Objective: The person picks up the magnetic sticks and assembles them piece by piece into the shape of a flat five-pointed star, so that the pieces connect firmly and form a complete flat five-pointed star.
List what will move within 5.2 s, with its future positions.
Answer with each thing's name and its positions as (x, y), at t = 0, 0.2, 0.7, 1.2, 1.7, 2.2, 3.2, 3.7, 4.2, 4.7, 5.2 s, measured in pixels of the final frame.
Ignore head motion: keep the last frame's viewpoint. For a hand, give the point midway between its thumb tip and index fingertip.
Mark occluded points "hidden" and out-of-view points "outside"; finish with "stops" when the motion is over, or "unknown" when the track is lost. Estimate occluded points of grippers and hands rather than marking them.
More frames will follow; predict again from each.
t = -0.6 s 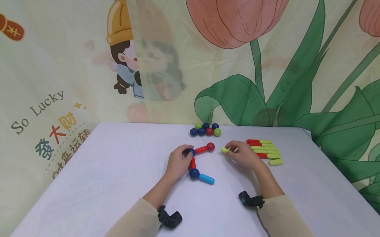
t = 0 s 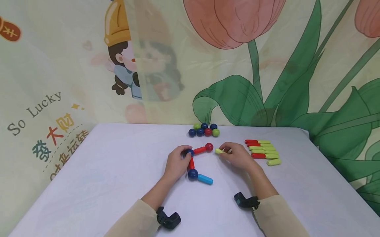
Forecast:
magnetic stick and ball assembly: (191, 163) (191, 163) (192, 163) (192, 163) (194, 170) (199, 182) (196, 187) (196, 185) stops
lime green magnetic stick: (222, 152) (220, 151) (220, 150) (219, 150) (218, 152) (213, 154) (208, 155) (205, 154) (202, 153) stops
left hand: (190, 151) (190, 151) (190, 151) (190, 151) (192, 153) (193, 155) (197, 156) (195, 155) (192, 154) stops
right hand: (219, 153) (218, 153) (218, 151) (218, 152) (217, 152) (212, 154) (208, 156) (218, 145) (218, 135) stops

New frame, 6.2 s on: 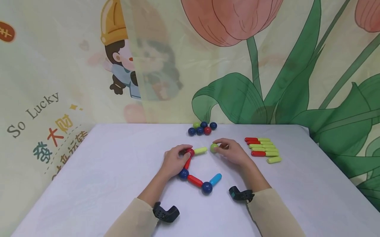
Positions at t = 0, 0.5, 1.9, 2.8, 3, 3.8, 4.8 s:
right hand: (212, 146) (210, 150) (232, 149) (253, 147) (260, 146) (274, 155) (271, 158)

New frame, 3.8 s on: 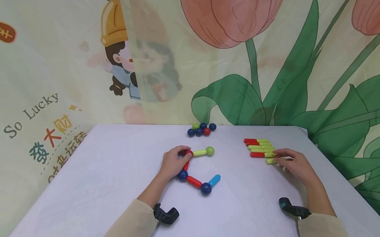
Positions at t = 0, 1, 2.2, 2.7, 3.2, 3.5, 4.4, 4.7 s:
lime green magnetic stick: (272, 161) (271, 158) (244, 151) (229, 152) (221, 155) (219, 155) (217, 158) (216, 157)
right hand: (273, 156) (270, 159) (242, 152) (227, 154) (220, 157) stops

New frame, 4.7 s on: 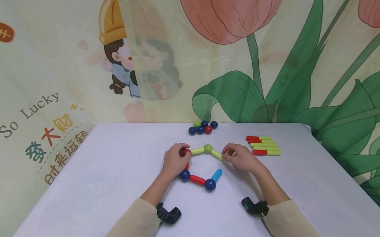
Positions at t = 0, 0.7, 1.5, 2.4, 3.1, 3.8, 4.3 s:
magnetic stick and ball assembly: (197, 180) (209, 184) (219, 180) (221, 180) (220, 183) stops
lime green magnetic stick: (198, 151) (197, 155) hidden (192, 166) stops
green magnetic ball: (208, 149) (204, 150) (195, 154) stops
lime green magnetic stick: (217, 155) (215, 154) (205, 152) stops
left hand: (189, 151) (189, 156) (198, 152) stops
right hand: (221, 157) (217, 171) (216, 161) (217, 159) (210, 130) (209, 129) (209, 133)

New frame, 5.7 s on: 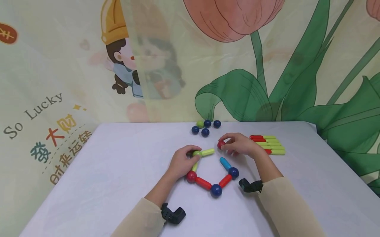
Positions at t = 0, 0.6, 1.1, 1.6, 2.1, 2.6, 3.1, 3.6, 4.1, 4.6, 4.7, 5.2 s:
red magnetic ball: (221, 145) (218, 150) (219, 151) (219, 152) (219, 153) stops
right hand: (219, 145) (217, 149) (218, 152) (218, 155) (220, 156) (220, 155) (221, 156) (232, 149) (259, 144) (263, 154) stops

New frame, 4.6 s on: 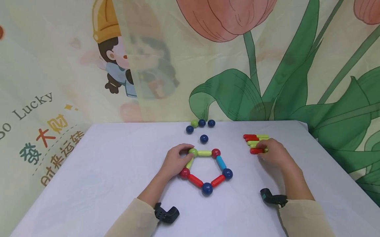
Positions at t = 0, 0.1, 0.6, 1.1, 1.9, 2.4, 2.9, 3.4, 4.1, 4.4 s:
red magnetic stick: (257, 151) (257, 152) (257, 149) (253, 147) (232, 152) (227, 153) stops
right hand: (257, 153) (256, 154) (255, 152) (251, 151) (231, 154) (226, 155) (233, 151) (241, 147) (262, 145) (268, 149)

